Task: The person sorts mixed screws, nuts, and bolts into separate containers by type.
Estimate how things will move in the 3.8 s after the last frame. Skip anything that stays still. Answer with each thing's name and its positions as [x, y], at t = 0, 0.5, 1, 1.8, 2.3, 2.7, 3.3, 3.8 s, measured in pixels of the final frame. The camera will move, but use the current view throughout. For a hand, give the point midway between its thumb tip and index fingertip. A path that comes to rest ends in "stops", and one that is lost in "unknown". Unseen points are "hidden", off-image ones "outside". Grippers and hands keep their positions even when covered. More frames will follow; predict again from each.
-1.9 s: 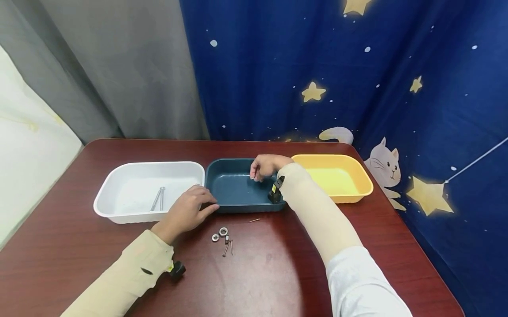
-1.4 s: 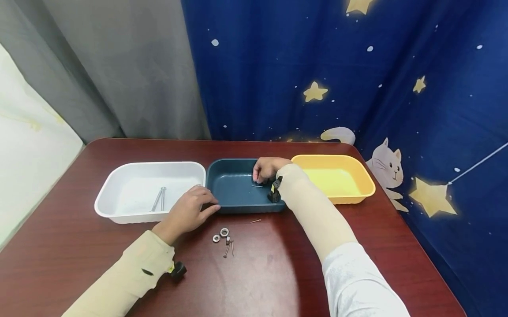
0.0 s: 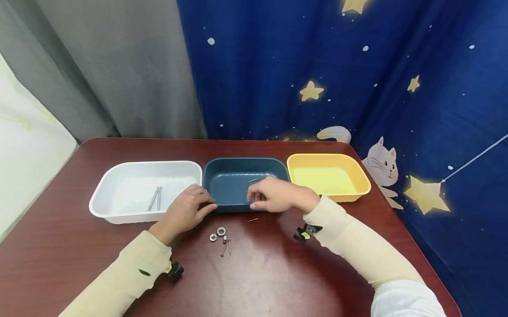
right hand: [245, 205] [245, 230] [248, 226] [252, 224] [251, 226] [248, 226] [262, 225] [257, 224]

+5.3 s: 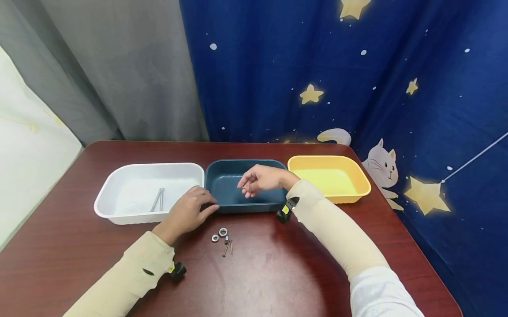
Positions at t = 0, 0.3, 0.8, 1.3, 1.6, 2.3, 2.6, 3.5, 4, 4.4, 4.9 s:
small brass screw: [242, 188] [245, 186] [249, 180] [253, 184] [275, 192] stops
thin pale screw: [232, 248] [232, 248] [232, 248] [232, 248] [232, 248] [232, 248] [232, 248] [232, 248] [231, 248] [235, 249] [245, 240]
dark screw: [226, 251] [226, 251] [226, 251] [226, 251] [226, 251] [226, 251] [226, 251] [226, 251] [226, 251] [236, 251] [247, 242]
right hand: [239, 189] [240, 185] [246, 181] [249, 184] [249, 183] [245, 183] [243, 188] [232, 232] [223, 249] [230, 250] [243, 242]

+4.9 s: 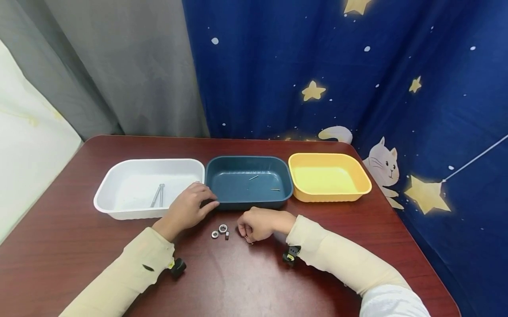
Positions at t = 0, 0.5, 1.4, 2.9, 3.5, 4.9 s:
thin pale screw: [245, 237] [246, 234] [242, 223] [243, 180] [245, 177] hidden
dark screw: [248, 240] [236, 245] stops
right hand: [243, 239] [243, 233] [241, 228] [239, 184] [242, 179] [238, 195]

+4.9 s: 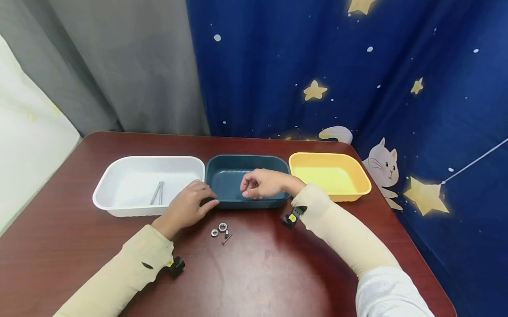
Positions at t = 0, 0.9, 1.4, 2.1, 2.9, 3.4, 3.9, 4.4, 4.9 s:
dark screw: [227, 240] [227, 240] [228, 240] [234, 231] [241, 195] [243, 184] [245, 178] [244, 178] [254, 198]
right hand: [239, 195] [231, 230] [224, 237] [230, 232] [234, 197] [238, 184] [241, 176] [242, 178] [246, 174]

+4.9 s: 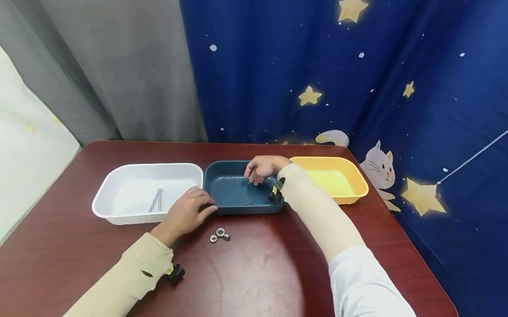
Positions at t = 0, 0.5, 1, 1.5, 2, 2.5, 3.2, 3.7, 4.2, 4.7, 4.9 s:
large steel nut: [221, 232] [221, 232] [221, 232] [221, 232] [222, 232] [225, 231] [257, 213] [272, 193] [295, 180] [312, 179] [313, 177]
left hand: [211, 207] [212, 206] [218, 210] [225, 231] [220, 235] [221, 234] [251, 211] [266, 190] [289, 178] [296, 170] [296, 169]
right hand: [244, 179] [273, 162] [329, 159] [371, 178] [361, 183] stops

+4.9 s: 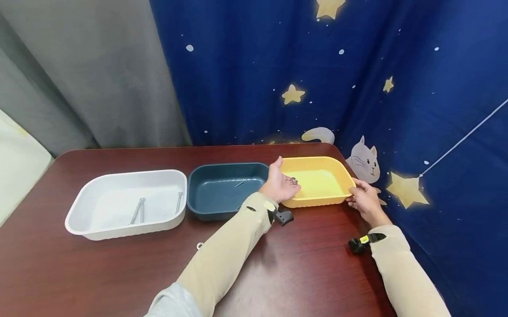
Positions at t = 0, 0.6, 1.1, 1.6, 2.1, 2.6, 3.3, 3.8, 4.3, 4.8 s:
medium silver nut: [199, 246] [199, 246] [199, 246] [199, 246] [199, 246] [199, 246] hidden hidden [265, 209] [282, 179]
left hand: [282, 170] [284, 172] [292, 177] [271, 208] [231, 238] [224, 231] [216, 246] [233, 240] [264, 209] [288, 186]

